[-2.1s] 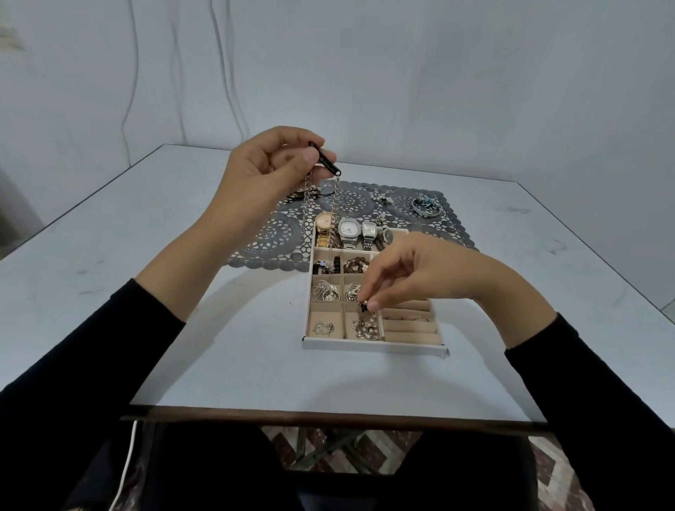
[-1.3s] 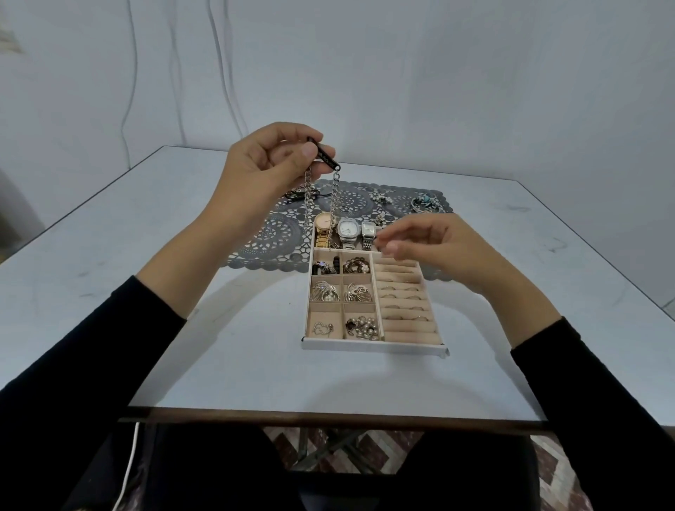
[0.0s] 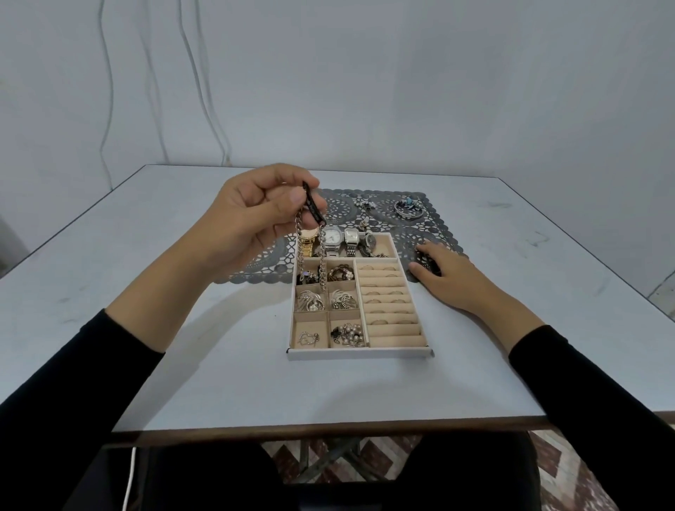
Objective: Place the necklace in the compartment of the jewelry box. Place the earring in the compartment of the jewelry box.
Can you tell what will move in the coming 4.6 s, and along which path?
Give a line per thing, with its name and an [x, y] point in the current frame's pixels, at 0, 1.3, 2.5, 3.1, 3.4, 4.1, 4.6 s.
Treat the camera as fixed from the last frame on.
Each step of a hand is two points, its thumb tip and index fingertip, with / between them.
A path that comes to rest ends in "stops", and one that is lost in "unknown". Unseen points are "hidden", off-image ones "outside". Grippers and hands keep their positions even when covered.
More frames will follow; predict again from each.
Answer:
chain with black bar: [312, 211] [316, 257] [320, 332] stops
left hand: [302, 194]/[319, 184] [306, 244]/[321, 234] [321, 321]/[328, 311] [320, 325]/[329, 315] [312, 263]/[319, 259] [293, 229]/[300, 217] [336, 219]/[345, 210]
right hand: [411, 263]/[417, 245] [410, 264]/[418, 246] [411, 264]/[417, 246] [411, 263]/[418, 243] [411, 257]/[417, 235] [387, 228]/[382, 219] [372, 209]/[369, 197]

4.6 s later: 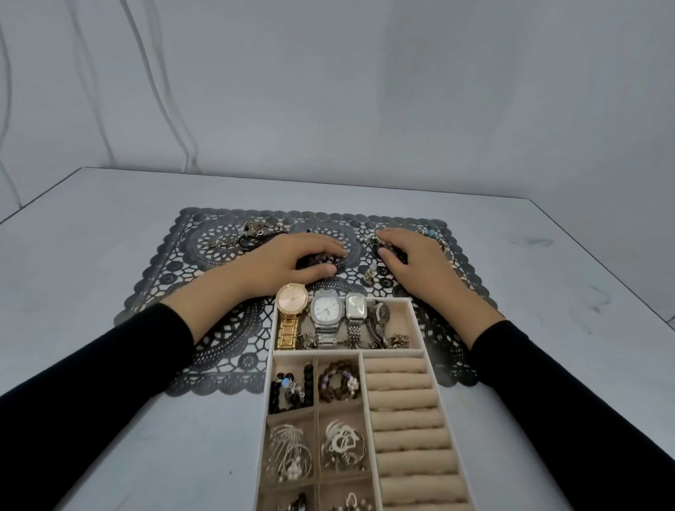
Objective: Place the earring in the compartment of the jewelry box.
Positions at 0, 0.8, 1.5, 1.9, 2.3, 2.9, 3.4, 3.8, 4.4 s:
pearl earring with black stud: [374, 241] [374, 241] [382, 246] [386, 232] [388, 221] [379, 267] [396, 393] outside outside
small gold dangling earring: [370, 274] [365, 276] [353, 269] [347, 250] [322, 239] [286, 269] [270, 337] [273, 373] [274, 377]
left hand: [333, 269]/[346, 252] [361, 273]/[370, 265] [347, 259]/[350, 262] [342, 242]/[350, 243] [317, 231]/[326, 230] [274, 258]/[288, 257] [260, 320]/[277, 314] [262, 359]/[281, 352] [266, 360]/[282, 362]
right hand: [381, 250]/[377, 231] [382, 248]/[374, 236] [388, 243]/[380, 239] [390, 231]/[385, 223] [393, 219]/[390, 207] [385, 258]/[383, 239] [414, 361]/[401, 335] [387, 491]/[369, 464] [374, 508]/[348, 477]

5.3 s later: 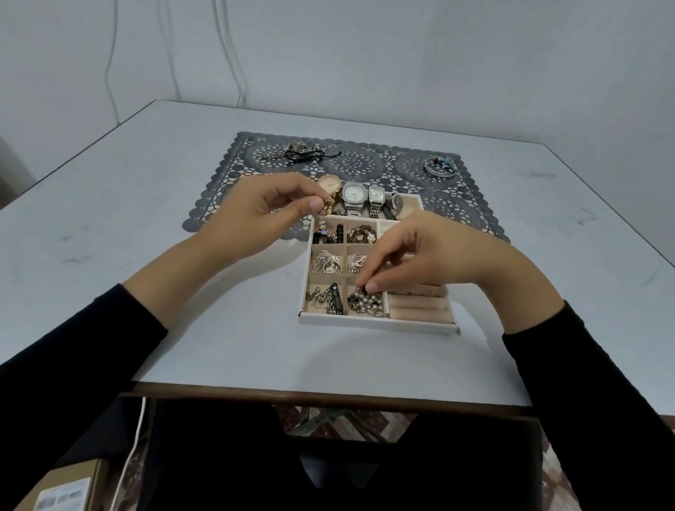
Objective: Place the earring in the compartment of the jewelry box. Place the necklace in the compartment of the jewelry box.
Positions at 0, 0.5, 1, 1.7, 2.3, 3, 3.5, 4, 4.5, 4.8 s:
small gold dangling earring: [325, 214] [330, 220] [337, 229] [339, 280] [333, 293] [326, 297] [326, 297] hidden hidden hidden
left hand: [321, 198]/[327, 195] [327, 210]/[334, 206] [334, 217]/[342, 212] [339, 268]/[353, 263] [331, 291]/[343, 275] [335, 263]/[344, 252] [292, 186]/[291, 170] [290, 166]/[280, 141] [283, 158]/[289, 139] [280, 152]/[295, 139]
right hand: [368, 287]/[355, 280] [371, 291]/[357, 278] [445, 211]/[444, 192] [435, 234]/[438, 217] [436, 232]/[437, 216] [435, 230]/[437, 216] [424, 203]/[418, 191] [384, 175]/[375, 163] [341, 149]/[330, 139] [324, 149]/[308, 144]

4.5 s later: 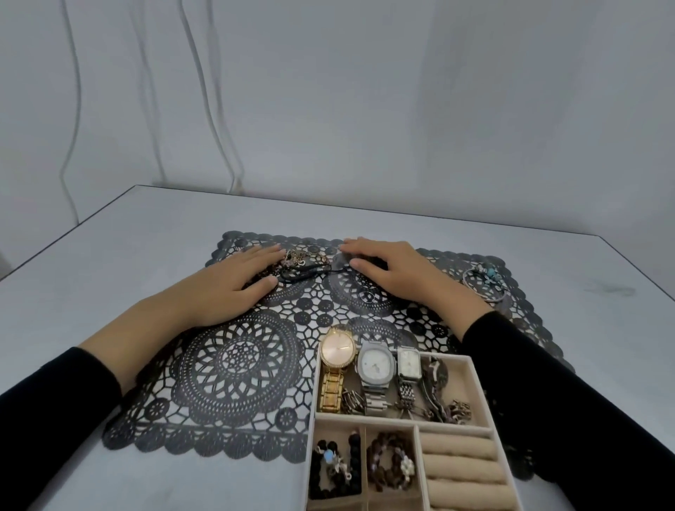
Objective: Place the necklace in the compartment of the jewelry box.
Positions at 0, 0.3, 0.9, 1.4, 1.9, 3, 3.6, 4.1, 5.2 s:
gold link chain: [301, 257] [301, 257] [303, 257] [302, 261] [304, 260] [313, 261] [320, 260] [328, 257] [365, 235]
thin silver chain with black charm: [290, 259] [290, 259] [286, 259] [290, 262] [285, 259] [282, 249] [284, 250] [284, 255] [301, 243]
left hand: [276, 278]/[287, 247] [274, 269]/[294, 248] [277, 263]/[284, 254] [285, 260]/[296, 251] [276, 257]/[282, 249] [278, 235]/[278, 237] [277, 237]/[276, 234] [278, 251]/[282, 233] [296, 201]/[301, 180]
right hand: [354, 263]/[340, 246] [332, 260]/[311, 253] [328, 257]/[317, 253] [321, 258]/[312, 256] [324, 258]/[315, 256] [344, 247]/[330, 255] [351, 252]/[343, 253] [349, 243]/[345, 239] [380, 204]/[379, 189]

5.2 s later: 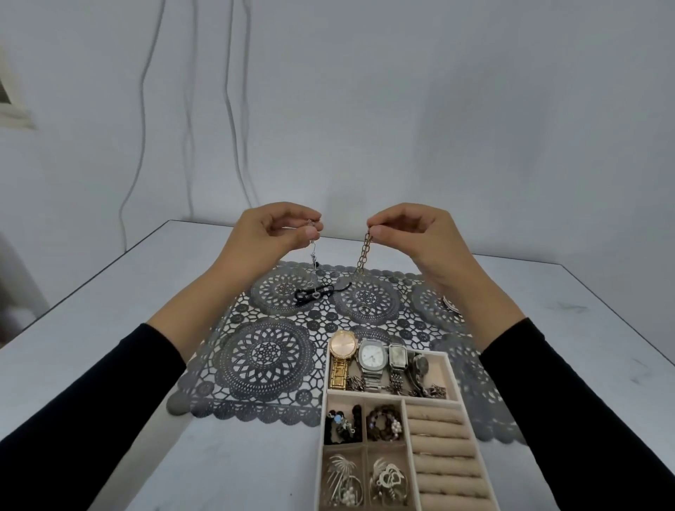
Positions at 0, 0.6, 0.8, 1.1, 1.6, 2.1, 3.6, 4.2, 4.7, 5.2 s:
gold link chain: [363, 256] [381, 285] [390, 318] [398, 372] [393, 461] [395, 485] [388, 478] stops
thin silver chain with black charm: [315, 263] [326, 303] [337, 329] [357, 381] [348, 393] [353, 392] [358, 400] [355, 455] [349, 476] [348, 476]
left hand: [313, 232]/[317, 218] [330, 254]/[337, 231] [341, 276]/[348, 248] [367, 324]/[376, 294] [363, 344]/[373, 315] [368, 344]/[375, 316] [366, 363]/[376, 336] [354, 417]/[368, 389] [350, 452]/[368, 443] [350, 459]/[361, 449]
right hand: [373, 235]/[372, 225] [394, 259]/[391, 244] [404, 290]/[398, 271] [417, 343]/[410, 320] [411, 431]/[400, 410] [405, 470]/[392, 450] [476, 404]/[476, 367] [479, 405]/[475, 375] [478, 407]/[474, 381] [479, 408]/[476, 382]

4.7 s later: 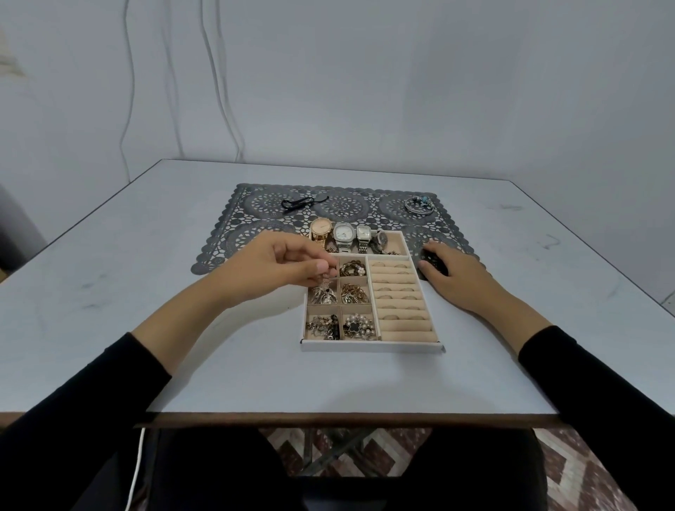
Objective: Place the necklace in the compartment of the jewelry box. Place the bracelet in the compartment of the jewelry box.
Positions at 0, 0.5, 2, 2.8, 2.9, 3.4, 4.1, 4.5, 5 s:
black cord bracelet: [302, 203] [302, 203] [302, 203] [302, 203] [302, 203] [307, 195] [313, 202] [317, 200] [318, 196]
silver bangle with turquoise beads: [419, 205] [419, 205] [419, 205] [419, 205] [419, 205] [419, 205] [397, 208] stops
left hand: [324, 266]/[337, 261] [326, 275]/[333, 269] [299, 213]/[309, 209] [299, 208]/[305, 199] [303, 206]/[307, 201] [298, 197]/[307, 193] [296, 201]/[303, 197] [298, 200]/[301, 198] [300, 197]/[299, 192]
right hand: [422, 260]/[422, 248] [422, 259]/[423, 248] [422, 247]/[424, 231] [411, 210]/[412, 200] [410, 209]/[408, 199] [405, 204]/[402, 197] [404, 206]/[402, 205] stops

